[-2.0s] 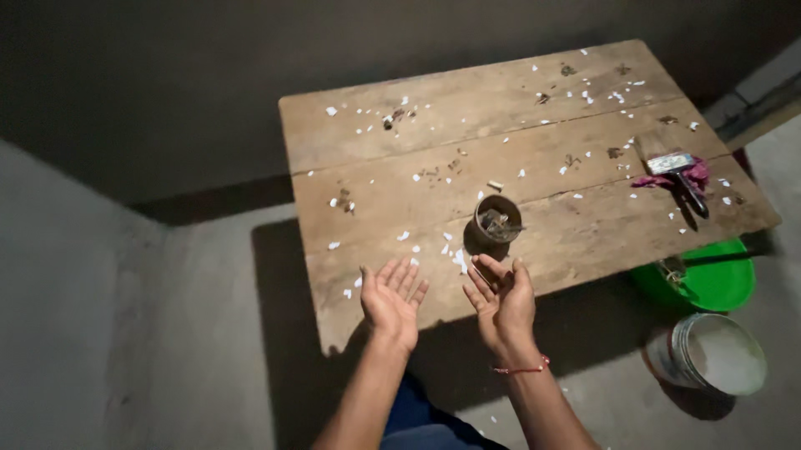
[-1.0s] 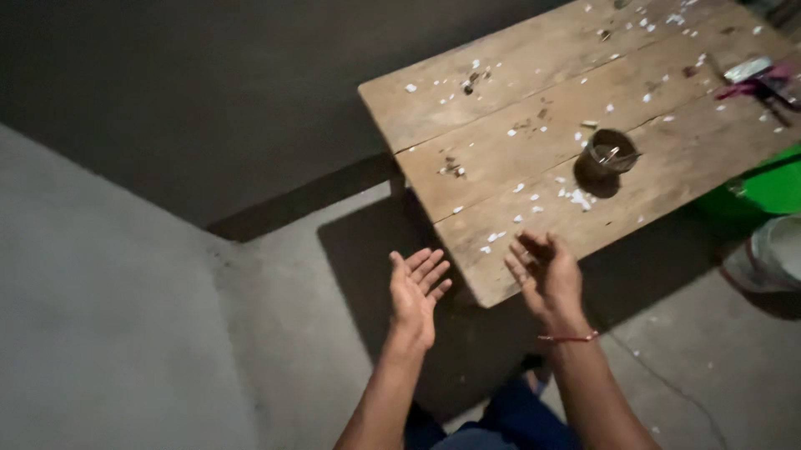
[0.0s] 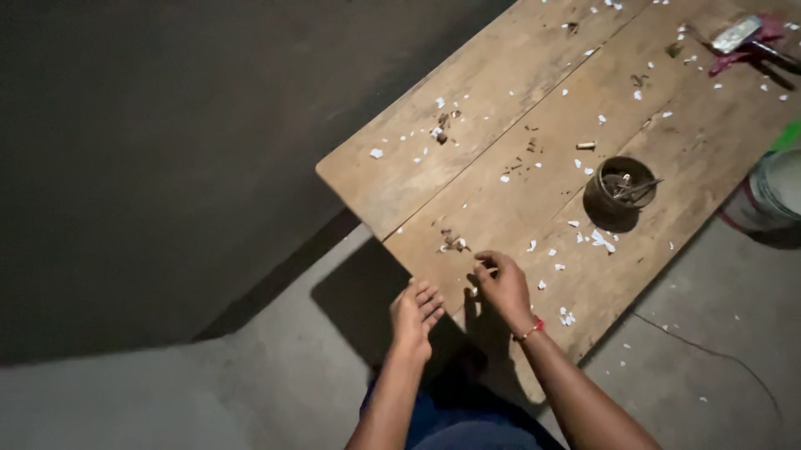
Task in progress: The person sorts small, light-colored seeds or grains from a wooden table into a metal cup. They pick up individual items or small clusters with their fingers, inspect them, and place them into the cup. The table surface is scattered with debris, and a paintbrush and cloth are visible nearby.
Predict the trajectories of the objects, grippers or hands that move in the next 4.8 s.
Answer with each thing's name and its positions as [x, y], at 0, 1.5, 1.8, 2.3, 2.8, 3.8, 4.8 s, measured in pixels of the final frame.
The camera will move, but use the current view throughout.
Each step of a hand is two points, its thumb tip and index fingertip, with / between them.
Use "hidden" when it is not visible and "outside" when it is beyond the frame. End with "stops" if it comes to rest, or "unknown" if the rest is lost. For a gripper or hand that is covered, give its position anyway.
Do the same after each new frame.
clump of brown and white debris bits: [452, 241] [452, 241] [443, 244] [437, 242] [438, 243] [408, 237] [493, 223]
left hand: [414, 280]/[428, 284] [410, 228]/[420, 235] [420, 219]/[431, 229] [423, 226]/[431, 234] [418, 226]/[426, 236] [414, 223]/[428, 234] [439, 162]/[488, 176]
right hand: [478, 265]/[480, 255] [447, 256]/[456, 253] [452, 250]/[455, 245] [438, 242]/[440, 241] [452, 246]/[456, 245] [430, 220]/[430, 226] [521, 225]/[511, 198]

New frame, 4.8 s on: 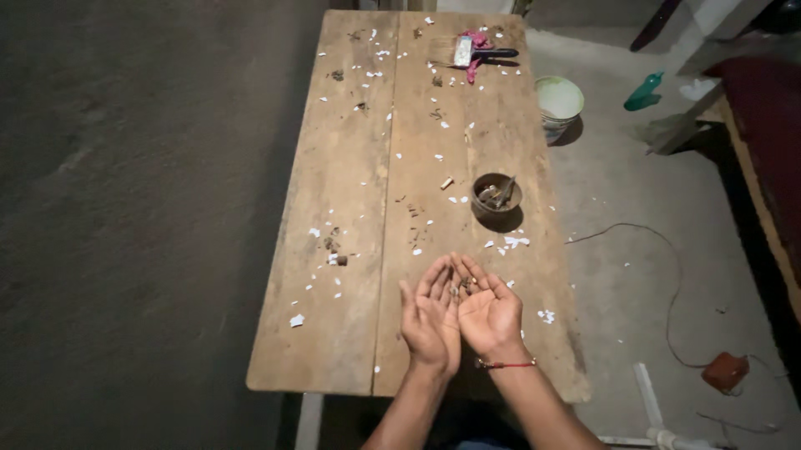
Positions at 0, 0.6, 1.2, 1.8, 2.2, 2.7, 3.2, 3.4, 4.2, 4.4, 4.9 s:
clump of brown and white debris bits: [466, 286] [511, 206] hidden hidden hidden hidden hidden hidden hidden hidden hidden
pinch of small brown crumbs: hidden [423, 313] [423, 313] [423, 313] [416, 324] [408, 325] [400, 325] [396, 334] [454, 315] [492, 318] [602, 329]
left hand: [400, 285]/[441, 262] [446, 255]/[476, 233] [435, 252]/[455, 244] [378, 329]/[386, 331] [394, 331]/[404, 332] [390, 326]/[396, 324] [392, 321]/[404, 320] [397, 319]/[408, 319] [430, 295]/[468, 292] [469, 305]/[507, 293] [508, 324]/[530, 290]
right hand: [490, 272]/[462, 258] [523, 186]/[502, 183] [512, 171]/[490, 179] [433, 329]/[438, 323] [433, 329]/[440, 330] [414, 328]/[416, 319] [412, 326]/[412, 323] [442, 313]/[440, 308] [477, 305]/[465, 300] [508, 301]/[496, 293] [582, 295]/[552, 289]

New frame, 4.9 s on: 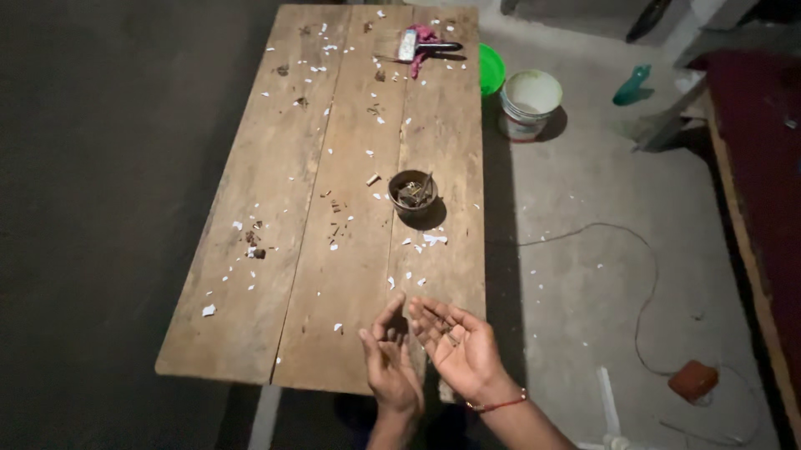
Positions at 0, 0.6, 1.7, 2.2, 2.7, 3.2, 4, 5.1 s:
pinch of small brown crumbs: [453, 340] [434, 380] [566, 233] [496, 233] [414, 188] hidden hidden hidden
left hand: [359, 331]/[396, 300] [399, 344]/[434, 325] [525, 230]/[527, 215] [460, 233]/[467, 224] [397, 212]/[402, 203] [361, 190]/[359, 194] [401, 196]/[391, 183] [338, 239]/[324, 238]
right hand: [452, 307]/[423, 300] [476, 343]/[419, 339] [543, 218]/[516, 221] [480, 230]/[471, 234] [424, 194]/[414, 201] [414, 180]/[405, 192] [451, 142]/[446, 151] [379, 208]/[380, 214]

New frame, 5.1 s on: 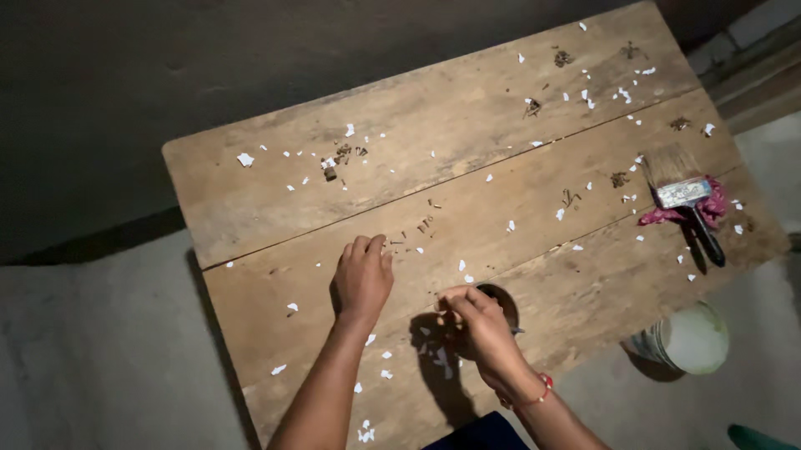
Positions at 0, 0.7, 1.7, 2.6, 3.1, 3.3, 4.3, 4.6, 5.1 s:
left hand: [390, 257]/[383, 239] [385, 253]/[386, 246] [366, 286]/[361, 286] [528, 339]/[521, 335] [506, 358]/[499, 358] [507, 354]/[500, 350] [387, 254]/[389, 249] [430, 280]/[430, 277] [395, 263]/[392, 254]
right hand: [451, 298]/[443, 302] [397, 240]/[397, 235] [379, 246]/[380, 243] [554, 324]/[541, 318] [532, 334]/[527, 321] [521, 331]/[516, 319] [482, 299]/[483, 293] [469, 275]/[451, 279] [431, 279]/[425, 283]

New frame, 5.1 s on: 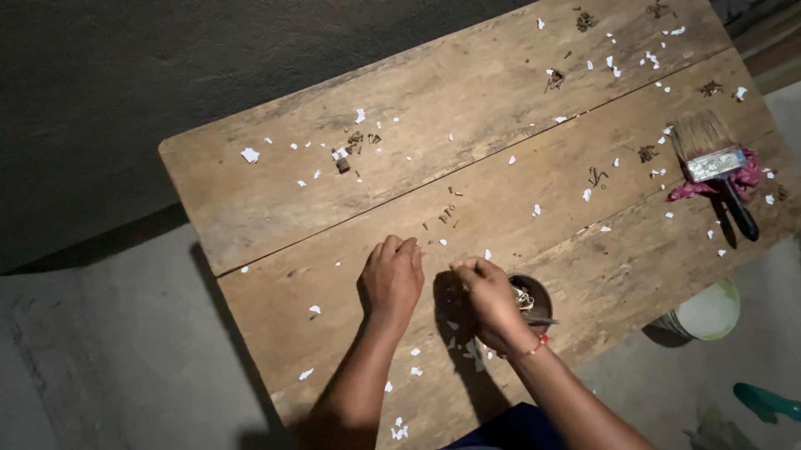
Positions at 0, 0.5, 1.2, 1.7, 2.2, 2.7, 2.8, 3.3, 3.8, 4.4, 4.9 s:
left hand: [420, 252]/[415, 243] [421, 253]/[417, 250] [624, 369]/[616, 361] outside [480, 311]/[470, 299] [450, 267]/[436, 262] [439, 241]/[427, 238] [450, 249]/[441, 245] [448, 227]/[445, 221] [440, 223]/[435, 224] [441, 254]/[435, 255]
right hand: [458, 266]/[451, 270] [434, 243]/[437, 239] [642, 314]/[630, 325] [700, 343]/[684, 355] [597, 283]/[576, 286] [541, 283]/[528, 284] [545, 284]/[533, 279] [515, 274]/[500, 272] [497, 254]/[482, 263] [480, 240]/[481, 253] [457, 226]/[466, 228]

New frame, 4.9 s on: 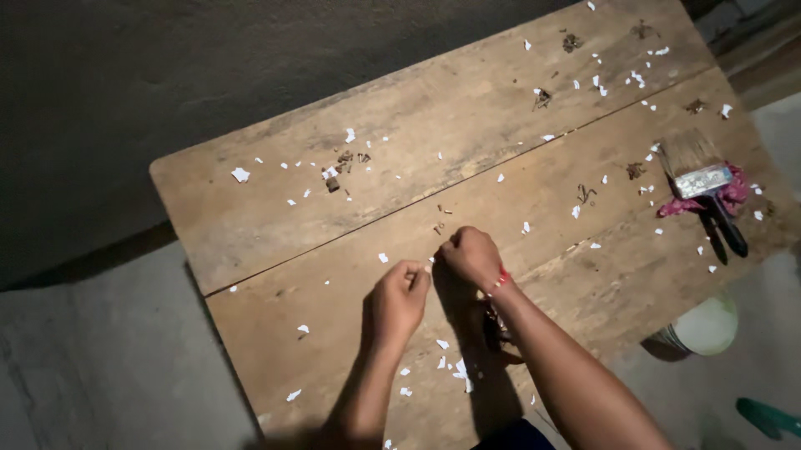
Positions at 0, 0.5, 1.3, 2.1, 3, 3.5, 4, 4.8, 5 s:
left hand: [426, 273]/[421, 273] [503, 309]/[506, 310] [591, 424]/[647, 434] [432, 356]/[452, 337] [429, 248]/[421, 238] [437, 247]/[437, 241] [326, 286]/[326, 283] [418, 226]/[414, 221] [408, 222]/[412, 216]
right hand: [445, 244]/[454, 245] [538, 279]/[516, 286] outside [554, 313]/[537, 311] [508, 293]/[515, 280] [499, 285]/[506, 275] [477, 262]/[483, 252] [437, 227]/[443, 224] [439, 240]/[437, 232]

